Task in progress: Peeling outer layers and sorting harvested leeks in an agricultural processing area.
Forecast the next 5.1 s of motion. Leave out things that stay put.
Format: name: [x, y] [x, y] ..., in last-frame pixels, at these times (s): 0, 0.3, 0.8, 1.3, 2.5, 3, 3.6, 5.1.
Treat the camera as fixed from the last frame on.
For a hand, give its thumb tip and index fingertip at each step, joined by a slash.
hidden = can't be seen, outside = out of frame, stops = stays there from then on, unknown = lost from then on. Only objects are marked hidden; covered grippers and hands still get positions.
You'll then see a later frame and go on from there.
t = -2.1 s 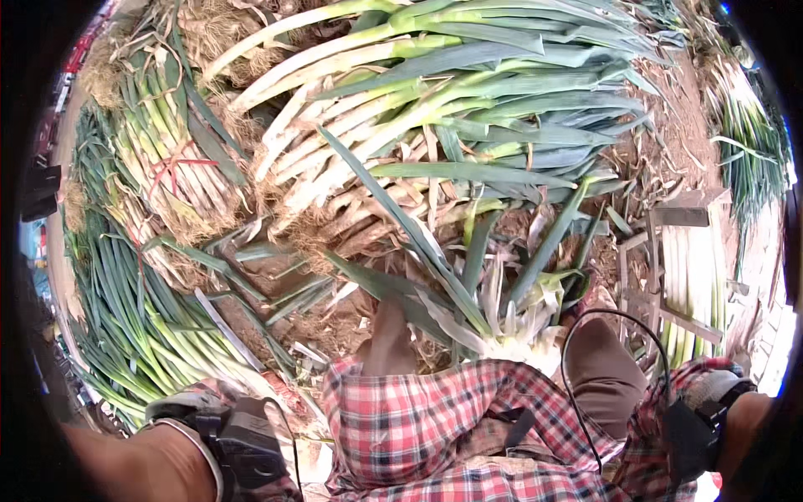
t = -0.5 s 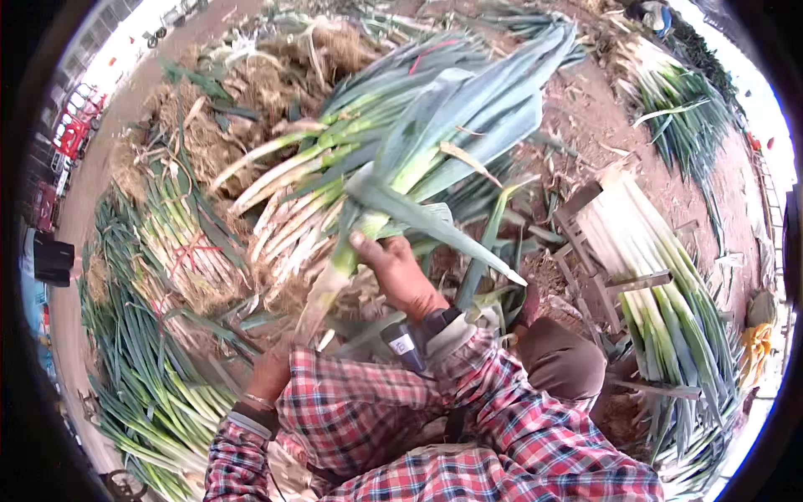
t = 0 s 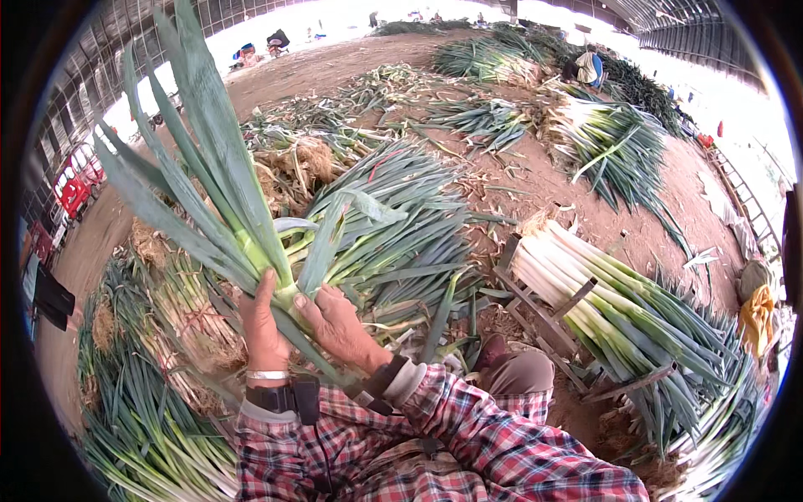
large leek with green leaves: [284, 295] [301, 347] [298, 339] [329, 312] [371, 316] [320, 342] [300, 346] [275, 361]
left hand: [271, 271]/[271, 258] [264, 317]/[252, 299] [228, 292]/[257, 270] [320, 328]/[319, 328] [374, 410]/[361, 405] [273, 259]/[302, 258] [238, 273]/[292, 272] [223, 303]/[256, 296]
right hand: [292, 297]/[292, 287] [322, 324]/[328, 338] [341, 410]/[329, 382] [355, 392]/[367, 354] [393, 363]/[374, 364] [382, 364]/[384, 369] [331, 383]/[332, 366] [318, 417]/[329, 390]

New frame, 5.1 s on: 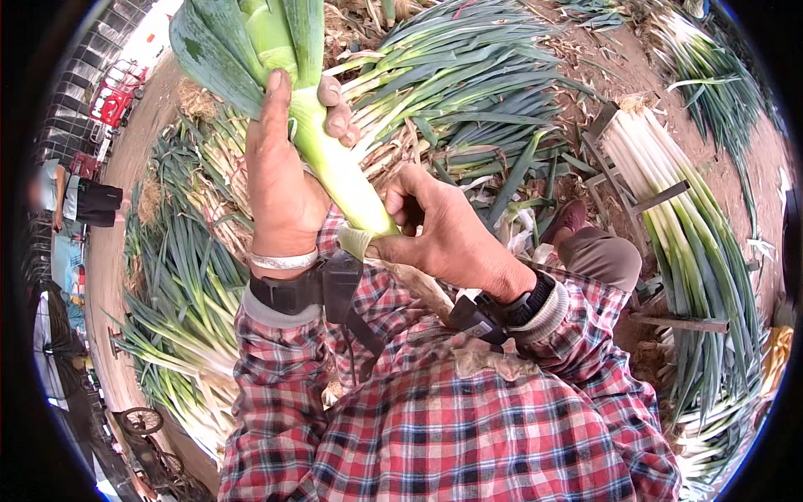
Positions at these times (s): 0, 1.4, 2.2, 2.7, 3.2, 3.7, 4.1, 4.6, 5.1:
large leek with green leaves: [326, 157] [372, 150] [354, 159] [323, 181] [274, 170] [239, 180] [278, 171] [278, 197] [253, 204]
left hand: [263, 75]/[312, 67] [300, 104]/[344, 80] [298, 111]/[326, 102] [217, 129]/[274, 99] [161, 109]/[186, 90] [136, 127]/[155, 98] [166, 88]/[216, 51] [168, 130]/[204, 92] [127, 158]/[148, 131]
right hand: [372, 245]/[394, 208] [381, 172]/[396, 137] [377, 217]/[369, 191] [499, 286]/[505, 257] [521, 285]/[535, 283] [517, 281]/[523, 226] [401, 252]/[402, 228] [438, 221]/[437, 219] [533, 244]/[545, 243]

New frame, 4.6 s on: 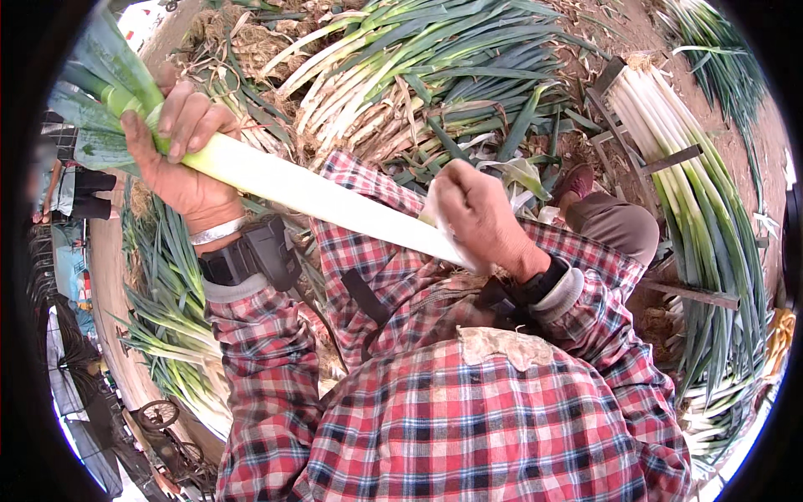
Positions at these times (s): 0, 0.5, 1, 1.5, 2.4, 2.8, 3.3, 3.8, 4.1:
large leek with green leaves: [251, 169] [232, 180] [239, 165] [227, 191] [240, 202] [275, 152] [426, 25] [363, 82] [338, 58]
left hand: [125, 119]/[159, 70] [95, 157]/[114, 124] [102, 151]/[136, 127] [111, 183]/[147, 167] [106, 195]/[126, 203] [175, 161]/[187, 149] [273, 87]/[291, 81] [228, 178]/[244, 165] [240, 132]/[256, 128]
right hand: [437, 181]/[435, 179] [541, 204]/[554, 203] [428, 210]/[432, 173] [373, 212]/[384, 196] [502, 173]/[508, 170] [534, 131]/[531, 124] outside outside/[600, 13] [513, 126]/[516, 99]

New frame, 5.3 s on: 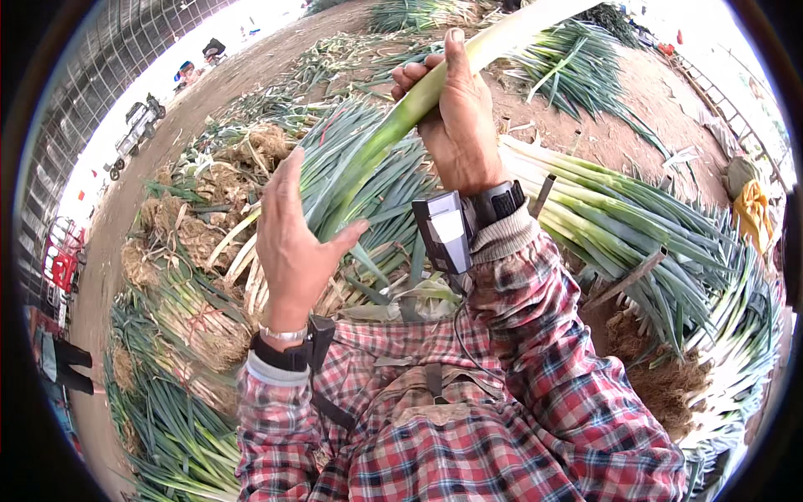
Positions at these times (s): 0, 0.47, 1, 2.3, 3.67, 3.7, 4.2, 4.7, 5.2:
large leek with green leaves: [433, 88] [404, 84] hidden [572, 200] [565, 207] [569, 210] [569, 210] [569, 210] [568, 199]
left hand: [336, 209]/[292, 157] [380, 127]/[337, 76] [405, 192]/[403, 165] [452, 204]/[454, 189] [469, 168]/[475, 148] [472, 169]/[479, 150] [478, 177]/[487, 166] [491, 197]/[501, 185] [503, 191]/[510, 183]
right hand: [452, 34]/[427, 59] [447, 3]/outside unknown

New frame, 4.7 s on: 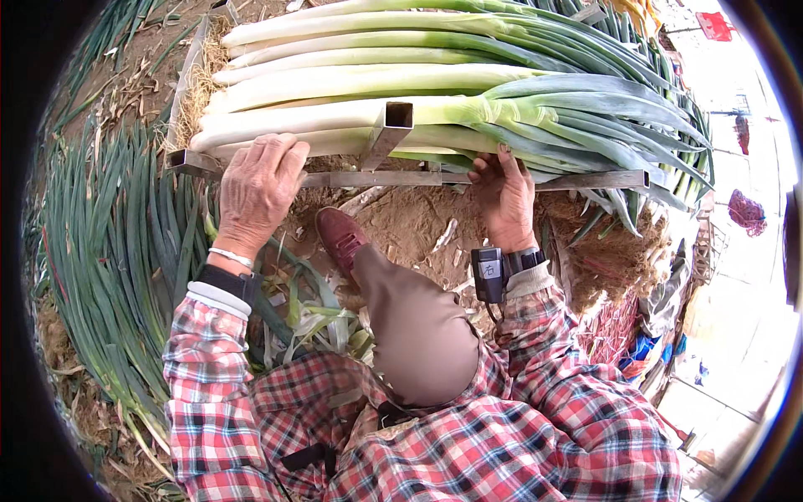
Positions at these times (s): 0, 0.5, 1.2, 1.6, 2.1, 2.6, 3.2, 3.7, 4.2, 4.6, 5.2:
large leek with green leaves: [445, 110] [434, 90] [428, 82] [409, 99] [406, 108] [385, 121] [373, 105] [417, 104] [397, 101] stops
left hand: [286, 167]/[289, 138] [299, 140]/[303, 118] [297, 139]/[300, 125] [275, 152]/[272, 123] [231, 146]/[227, 129] [190, 159]/[186, 152] [207, 209]/[199, 193] [245, 134]/[240, 106] [240, 136]/[239, 104] [259, 161]/[253, 136] [231, 440]/[228, 438]
right hand: [499, 145]/[491, 143] [476, 156]/[493, 144] [447, 145]/[446, 125] [477, 123]/[478, 75] [464, 132]/[452, 96] [478, 119]/[477, 82] [482, 110]/[475, 75] [454, 128]/[455, 88] [521, 158]/[542, 93] [521, 151]/[542, 89] [196, 370]/[162, 358]

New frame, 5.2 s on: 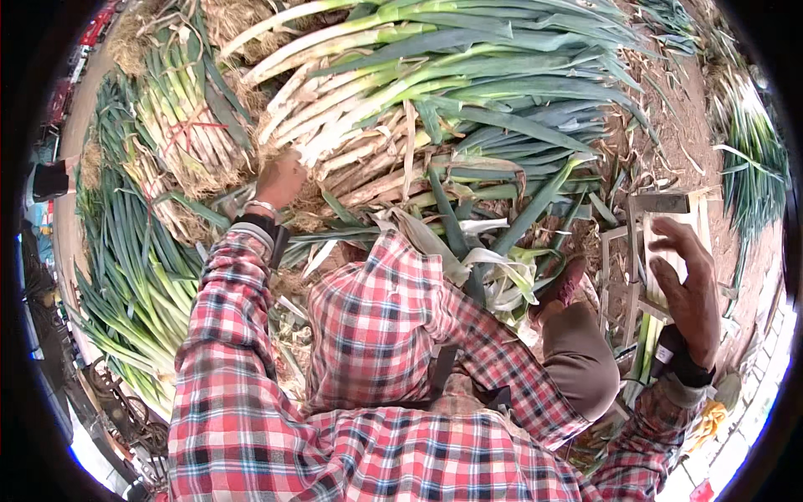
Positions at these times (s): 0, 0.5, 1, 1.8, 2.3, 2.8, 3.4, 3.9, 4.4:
large leek with green leaves: [420, 176] [436, 187] [371, 91] [310, 287] [59, 275] [270, 293] [420, 267] [400, 398] [353, 325]
left hand: [299, 166]/[293, 158] [366, 223]/[359, 199] [281, 289]/[242, 229] outside/[157, 448] unknown
right hand: [651, 264]/[652, 221] [489, 202]/[489, 202] [412, 71]/[356, 74] [343, 436]/[320, 383] [515, 322]/[523, 303] [353, 480]/[343, 436] [426, 490]/[427, 425] outside/[405, 492] [539, 469]/[487, 455]

